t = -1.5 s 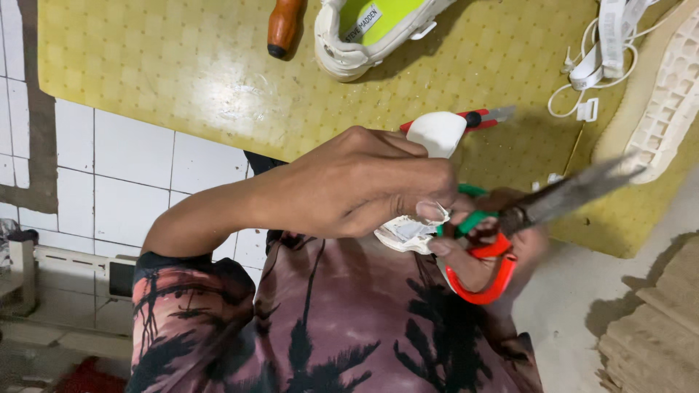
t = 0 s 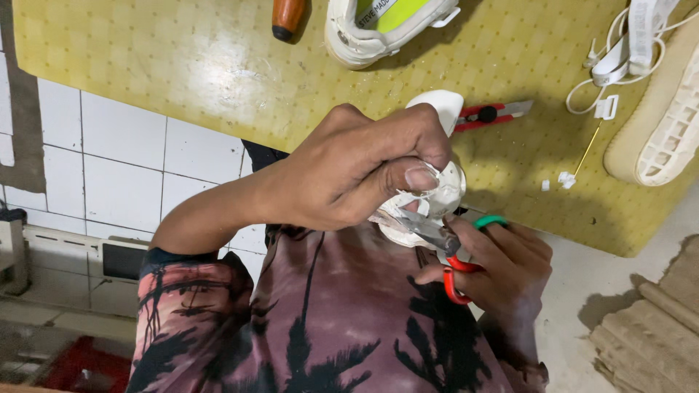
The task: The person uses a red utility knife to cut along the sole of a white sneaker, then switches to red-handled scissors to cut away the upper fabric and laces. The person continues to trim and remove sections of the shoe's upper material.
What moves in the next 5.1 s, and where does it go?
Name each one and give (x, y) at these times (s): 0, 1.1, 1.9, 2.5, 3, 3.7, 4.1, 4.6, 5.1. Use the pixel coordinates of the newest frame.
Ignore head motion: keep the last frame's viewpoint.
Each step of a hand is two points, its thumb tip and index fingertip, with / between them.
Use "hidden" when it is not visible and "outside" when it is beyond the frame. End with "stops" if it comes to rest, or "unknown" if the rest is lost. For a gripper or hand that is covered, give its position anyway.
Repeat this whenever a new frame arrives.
scissors with red and green handles: (448, 242) (452, 261) (452, 268) (466, 280) (582, 197) (422, 185) (442, 170) (464, 200) (462, 204)
white sneaker upper without sole: (430, 196) (425, 231) (418, 235) (426, 259) (475, 160) (381, 127) (366, 126) (376, 137) (392, 143)
left hand: (435, 176)/(428, 178) (452, 206)/(452, 205) (457, 202)/(457, 193) (461, 231)/(457, 225) (448, 240)/(423, 244) (330, 160)/(279, 146) (299, 147)/(300, 142) (321, 139)/(328, 133) (336, 149)/(342, 147)
right hand: (404, 277)/(459, 251) (420, 311)/(440, 238) (421, 317)/(444, 247) (441, 330)/(461, 258) (459, 208)/(544, 183) (352, 167)/(384, 175) (364, 163)/(424, 160) (411, 239)/(467, 165) (412, 232)/(468, 182)

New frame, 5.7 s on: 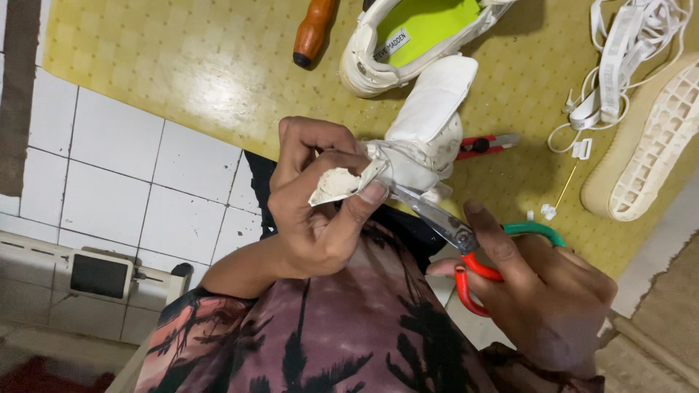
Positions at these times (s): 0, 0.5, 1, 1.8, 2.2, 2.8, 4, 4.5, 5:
scissors with red and green handles: (465, 240) (472, 242) (472, 251) (479, 242) (539, 218) (496, 210) (406, 181) (401, 186) (430, 157)
white sneaker upper without sole: (406, 164) (410, 169) (414, 169) (418, 173) (436, 190) (405, 191) (341, 157) (331, 165) (334, 188)
left hand: (379, 187)/(372, 175) (381, 193)/(377, 181) (385, 201)/(382, 190) (395, 195)/(393, 182) (410, 218)/(407, 218) (364, 220)/(365, 216) (343, 178)/(316, 142) (304, 108)/(307, 115) (338, 164)/(327, 169)
right hand: (442, 256)/(479, 272) (433, 253)/(479, 219) (431, 271)/(479, 244) (459, 254)/(479, 225) (449, 230)/(514, 209) (414, 211)/(475, 204) (360, 177)/(400, 174) (359, 177)/(389, 197) (351, 182)/(404, 158)

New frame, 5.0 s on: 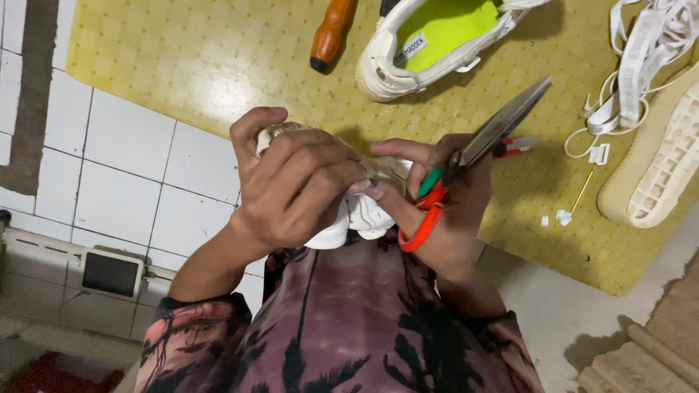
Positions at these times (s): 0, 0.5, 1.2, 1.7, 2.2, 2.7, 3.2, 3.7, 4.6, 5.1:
scissors with red and green handles: (457, 166) (513, 214) (401, 147) (394, 141) (407, 141) (412, 136) (420, 128) (397, 126) (461, 111) (404, 155)
white sneaker upper without sole: (360, 196) (382, 160) (378, 141) (373, 140) (382, 144) (384, 141) (375, 133) (376, 133) (384, 134) (388, 135)
left hand: (368, 174)/(354, 178) (317, 133)/(314, 139) (340, 174)/(333, 161) (322, 164)/(322, 167) (334, 169)/(333, 173) (345, 164)/(342, 162) (338, 175)/(330, 170) (326, 155)/(323, 164) (308, 160)/(323, 171) (349, 149)/(353, 148)
right hand: (375, 189)/(430, 167) (406, 199)/(431, 207) (349, 176)/(396, 149) (343, 170)/(389, 148) (356, 170)/(396, 148) (362, 161)/(401, 132) (366, 146)/(408, 128) (353, 154)/(415, 114) (391, 140)/(456, 112) (354, 163)/(368, 188)

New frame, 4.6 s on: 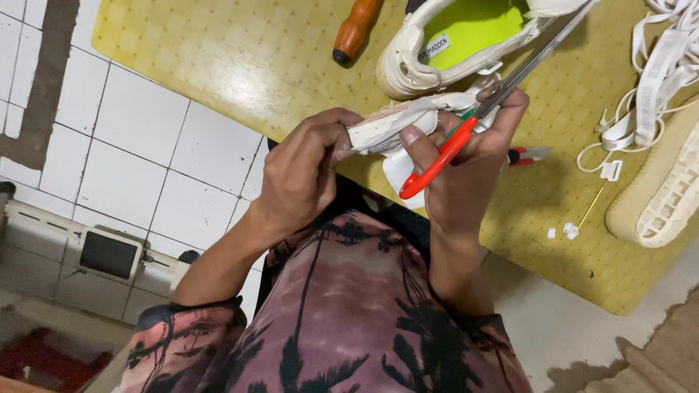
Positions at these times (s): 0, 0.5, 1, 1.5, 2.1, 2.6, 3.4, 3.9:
scissors with red and green handles: (483, 108) (420, 151) (459, 173) (461, 241) (499, 252) (496, 254) (505, 264) (536, 224)
white sneaker upper without sole: (404, 126) (406, 128) (403, 132) (400, 157) (371, 224) (376, 228) (381, 233) (412, 194)
left hand: (326, 146)/(341, 157) (368, 138)/(371, 137) (351, 135)/(358, 142) (350, 151)/(363, 155) (388, 185)/(386, 188) (395, 187)/(387, 192) (402, 196)/(396, 200) (404, 174)/(410, 182)
right hand: (409, 133)/(478, 109) (369, 155)/(381, 181) (419, 212)/(432, 174) (428, 264)/(457, 210) (468, 290)/(492, 220) (477, 277)/(490, 246) (490, 312)/(497, 236) (485, 266)/(516, 216)

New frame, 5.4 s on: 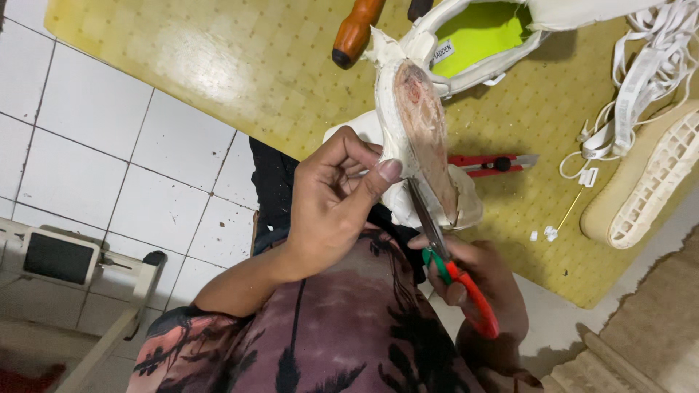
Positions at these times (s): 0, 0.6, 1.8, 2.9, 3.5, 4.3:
scissors with red and green handles: (441, 252) (466, 244) (472, 243) (484, 263) (476, 260) (487, 261)
white sneaker upper without sole: (410, 140) (433, 142) (433, 141) (444, 148) (444, 147) (457, 150)
left hand: (396, 174)/(381, 182) (408, 164)/(389, 174) (418, 176)/(393, 180) (430, 187)/(406, 191) (435, 188)/(412, 193) (445, 191)/(421, 198)
right hand: (456, 291)/(411, 255) (502, 286)/(425, 252) (508, 285)/(438, 259) (518, 304)/(442, 277) (465, 284)/(447, 270) (519, 310)/(453, 272)

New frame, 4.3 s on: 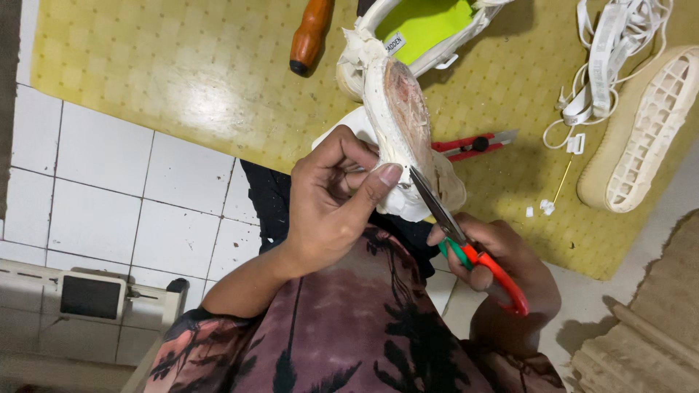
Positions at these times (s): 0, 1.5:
scissors with red and green handles: (460, 239) (459, 215)
white sneaker upper without sole: (400, 133) (405, 113)
left hand: (396, 175)/(375, 185) (397, 138)/(362, 121)
right hand: (487, 282)/(434, 255) (470, 257)/(451, 244)

